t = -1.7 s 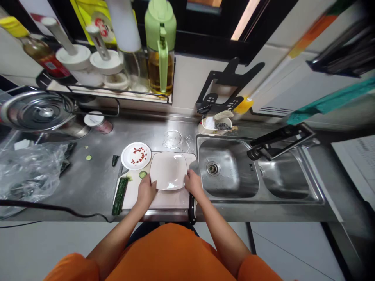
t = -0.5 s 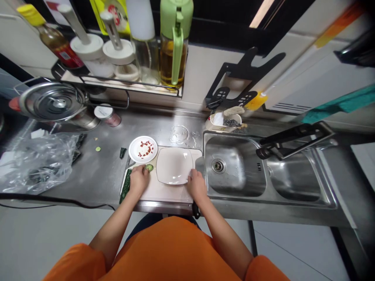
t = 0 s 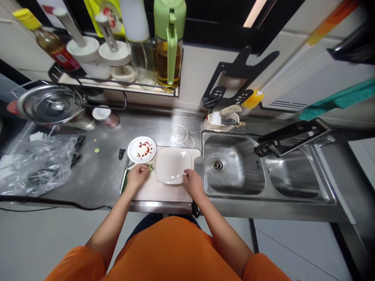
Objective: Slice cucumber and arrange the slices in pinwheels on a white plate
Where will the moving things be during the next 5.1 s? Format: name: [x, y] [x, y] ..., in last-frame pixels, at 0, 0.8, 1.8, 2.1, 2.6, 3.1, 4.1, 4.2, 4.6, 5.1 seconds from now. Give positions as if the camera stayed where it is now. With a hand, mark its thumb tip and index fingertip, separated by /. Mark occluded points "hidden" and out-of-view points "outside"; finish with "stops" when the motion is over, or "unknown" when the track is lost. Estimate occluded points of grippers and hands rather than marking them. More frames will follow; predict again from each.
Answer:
thin cucumber slice: [151, 168] [175, 168] [174, 154] stops
left hand: [150, 168]/[147, 168] [171, 162]/[170, 171] [172, 150]/[172, 151] [170, 149]/[170, 150] [170, 149]/[171, 148] [169, 158]/[174, 152] [170, 158]/[175, 153] [169, 158]/[175, 153] [163, 156]/[168, 149] [146, 171]/[144, 168]
right hand: [186, 175]/[184, 171] [178, 167]/[177, 169] [178, 157]/[176, 159] [178, 155]/[175, 158] [177, 154]/[177, 155] [177, 164]/[174, 156] [177, 164]/[173, 157] [177, 163]/[173, 157] [178, 163]/[175, 158] [181, 172]/[178, 168]

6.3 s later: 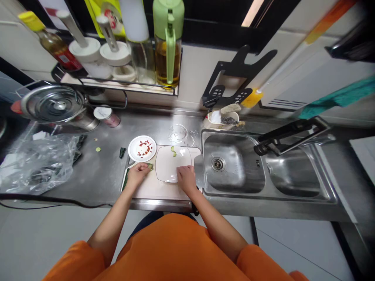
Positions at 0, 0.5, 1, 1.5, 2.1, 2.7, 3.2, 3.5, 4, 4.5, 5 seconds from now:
thin cucumber slice: [150, 166] [171, 168] [173, 168] [174, 152] stops
left hand: [152, 167]/[148, 167] [172, 168]/[170, 167] [172, 167]/[174, 165] [172, 152]/[170, 151] [170, 152]/[169, 149] [171, 152]/[170, 150] [171, 152]/[170, 151] [170, 152]/[170, 151] [170, 151]/[170, 151] [147, 161]/[146, 160] [150, 166]/[147, 166]
right hand: [179, 171]/[176, 170] [173, 166]/[173, 167] [175, 166]/[175, 168] [178, 151]/[177, 153] [179, 149]/[177, 151] [179, 149]/[178, 151] [178, 148]/[178, 149] [178, 148]/[178, 150] [181, 149]/[179, 151] [184, 162]/[182, 163] [183, 170]/[181, 171]

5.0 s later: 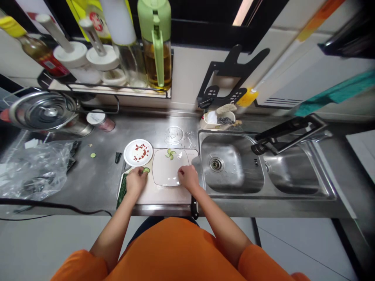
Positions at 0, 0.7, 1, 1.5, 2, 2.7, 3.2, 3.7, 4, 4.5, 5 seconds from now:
thin cucumber slice: [146, 170] [168, 172] [172, 173] [174, 174] [178, 173] [183, 167] stops
left hand: [146, 170]/[144, 170] [169, 172]/[163, 171] [173, 169]/[171, 170] [174, 170]/[176, 175] [176, 171]/[175, 169] [181, 167]/[179, 168] [179, 167]/[179, 169] [178, 171]/[181, 169] [179, 174]/[182, 169] [178, 174]/[182, 169] [155, 170]/[156, 165]
right hand: [180, 173]/[179, 173] [171, 172]/[170, 170] [175, 172]/[176, 173] [177, 174]/[177, 175] [183, 171]/[182, 173] [188, 164]/[188, 165] [189, 164]/[189, 163] [189, 173]/[187, 168] [189, 175]/[187, 165] [189, 174]/[187, 164] [184, 180]/[183, 173]

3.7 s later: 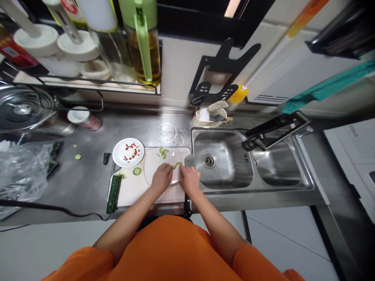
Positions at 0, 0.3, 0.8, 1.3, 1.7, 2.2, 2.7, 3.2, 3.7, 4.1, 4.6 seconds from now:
thin cucumber slice: hidden hidden hidden hidden [137, 170] [137, 171] [138, 170] [160, 176] [170, 175] [172, 173] [175, 168]
left hand: [171, 170]/[174, 167] [172, 172]/[175, 168] [171, 173]/[175, 167] [146, 170]/[148, 165] [138, 173]/[135, 168] [137, 172]/[135, 168] [138, 171]/[135, 172] [160, 175]/[158, 173] [168, 168]/[167, 175] [171, 170]/[170, 170] [173, 167]/[172, 164]
right hand: [181, 171]/[180, 166] [182, 173]/[180, 163] [182, 173]/[180, 162] [177, 178]/[176, 172] [174, 181]/[173, 178] [175, 182]/[173, 179] [175, 182]/[174, 180] [168, 176]/[166, 173] [175, 174]/[172, 175] [176, 175]/[173, 176] [180, 172]/[178, 171]

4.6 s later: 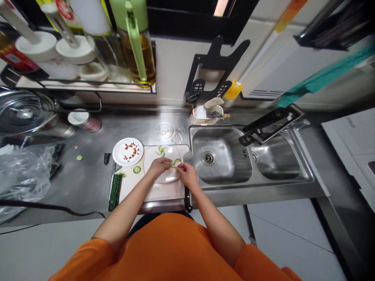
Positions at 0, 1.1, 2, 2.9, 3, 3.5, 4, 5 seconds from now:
thin cucumber slice: hidden hidden hidden [137, 168] [137, 168] [137, 169] [138, 168] [162, 178]
left hand: [172, 165]/[172, 161] [172, 159]/[174, 158] [172, 159]/[173, 158] [136, 170]/[135, 169] [135, 171]/[133, 168] [137, 170]/[135, 168] [138, 170]/[137, 170] [160, 172]/[158, 174]
right hand: [179, 168]/[177, 168] [180, 165]/[178, 164] [179, 164]/[178, 164] [176, 177]/[174, 177] [175, 177]/[173, 178] [174, 179]/[173, 180] [174, 179]/[172, 180] [170, 172]/[167, 172]

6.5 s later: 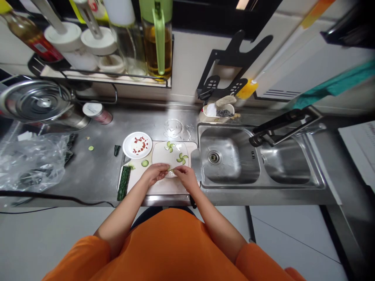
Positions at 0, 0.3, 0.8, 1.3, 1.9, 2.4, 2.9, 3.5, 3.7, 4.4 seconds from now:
left hand: [170, 166]/[169, 166] [170, 167]/[168, 166] [168, 168]/[170, 168] [168, 167]/[169, 168] [167, 166]/[169, 166] [165, 176]/[172, 171] [163, 174]/[169, 168] [143, 165]/[143, 161] [144, 164]/[144, 161] [148, 164]/[146, 164]
right hand: [175, 170]/[174, 171] [175, 173]/[174, 174] [174, 175]/[173, 177] [174, 176]/[173, 175] [173, 181]/[170, 176] [172, 182]/[169, 176] [173, 181]/[169, 175] [177, 178]/[174, 174] stops

